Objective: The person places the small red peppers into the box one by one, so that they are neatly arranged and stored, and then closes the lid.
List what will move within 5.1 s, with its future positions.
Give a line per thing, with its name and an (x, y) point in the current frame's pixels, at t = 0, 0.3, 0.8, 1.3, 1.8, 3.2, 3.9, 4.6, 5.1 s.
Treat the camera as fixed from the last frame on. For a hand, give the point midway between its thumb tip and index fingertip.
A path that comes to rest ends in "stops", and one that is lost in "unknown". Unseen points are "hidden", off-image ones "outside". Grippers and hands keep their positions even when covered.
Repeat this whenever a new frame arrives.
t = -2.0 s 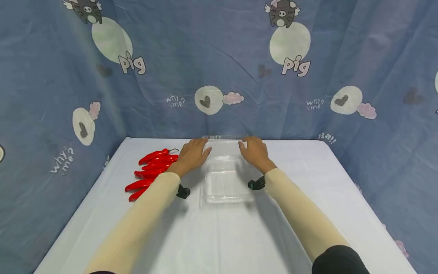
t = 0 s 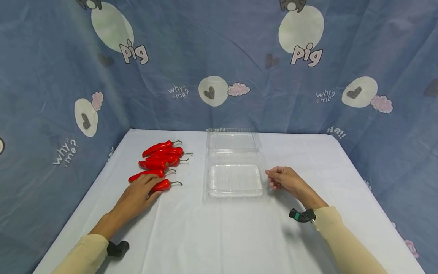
small red pepper: (156, 186) (156, 186) (165, 179) (186, 171) (200, 168) (241, 163) (237, 167) stops
left hand: (157, 187) (156, 187) (165, 180) (187, 173) (202, 169) (240, 164) (235, 169) (234, 165) (229, 163)

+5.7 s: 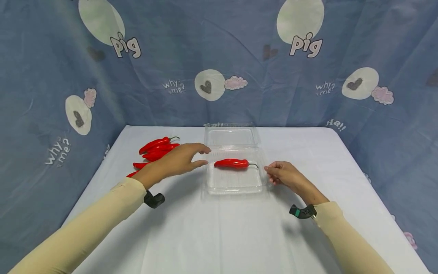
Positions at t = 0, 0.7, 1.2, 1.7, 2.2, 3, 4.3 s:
small red pepper: (138, 174) (138, 174) (138, 174) (143, 176) (144, 177) (150, 174) (188, 165)
left hand: (202, 159) (165, 165) (147, 172) (144, 176) (146, 179) (152, 176) (189, 168)

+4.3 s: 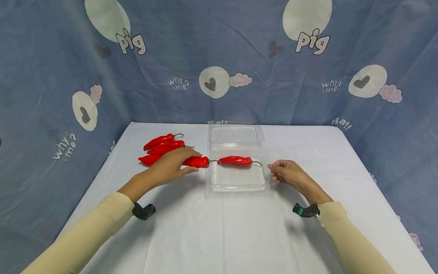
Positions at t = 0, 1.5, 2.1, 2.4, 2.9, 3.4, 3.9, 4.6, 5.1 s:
small red pepper: (192, 162) (237, 167) (238, 171) stops
left hand: (193, 165) (237, 169) (238, 172) (238, 173) (237, 170) (229, 168) (211, 162) (178, 163) (165, 161)

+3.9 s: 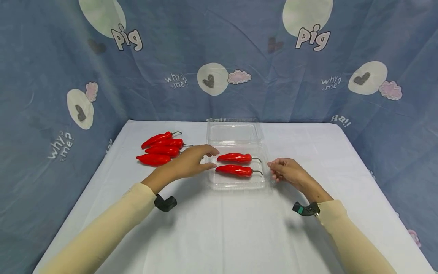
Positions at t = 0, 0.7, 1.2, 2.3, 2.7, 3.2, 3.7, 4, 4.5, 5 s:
small red pepper: (154, 159) (154, 159) (154, 159) (154, 162) (153, 163) (152, 164) (156, 163) (159, 163) (167, 162) (178, 163)
left hand: (210, 161) (177, 161) (163, 160) (159, 164) (159, 165) (156, 165) (160, 164) (164, 165) (172, 165) (181, 166)

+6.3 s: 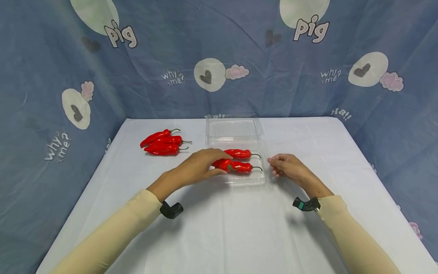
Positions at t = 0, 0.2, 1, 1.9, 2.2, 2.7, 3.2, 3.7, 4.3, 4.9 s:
small red pepper: (218, 164) (225, 166) (237, 171) (238, 175) stops
left hand: (222, 168) (229, 170) (241, 174) (242, 173) (235, 169) (219, 158) (200, 151) (187, 149) (173, 148) (167, 153)

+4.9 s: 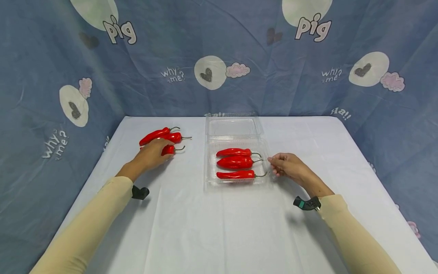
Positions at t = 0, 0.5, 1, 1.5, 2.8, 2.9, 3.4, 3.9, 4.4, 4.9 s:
small red pepper: (162, 150) (160, 152) (159, 153) (166, 152) (187, 150) (190, 149) (199, 149) (216, 146) (231, 148) (238, 152)
left hand: (167, 152) (165, 152) (164, 153) (170, 152) (192, 151) (195, 151) (203, 150) (220, 149) (233, 151) (240, 153)

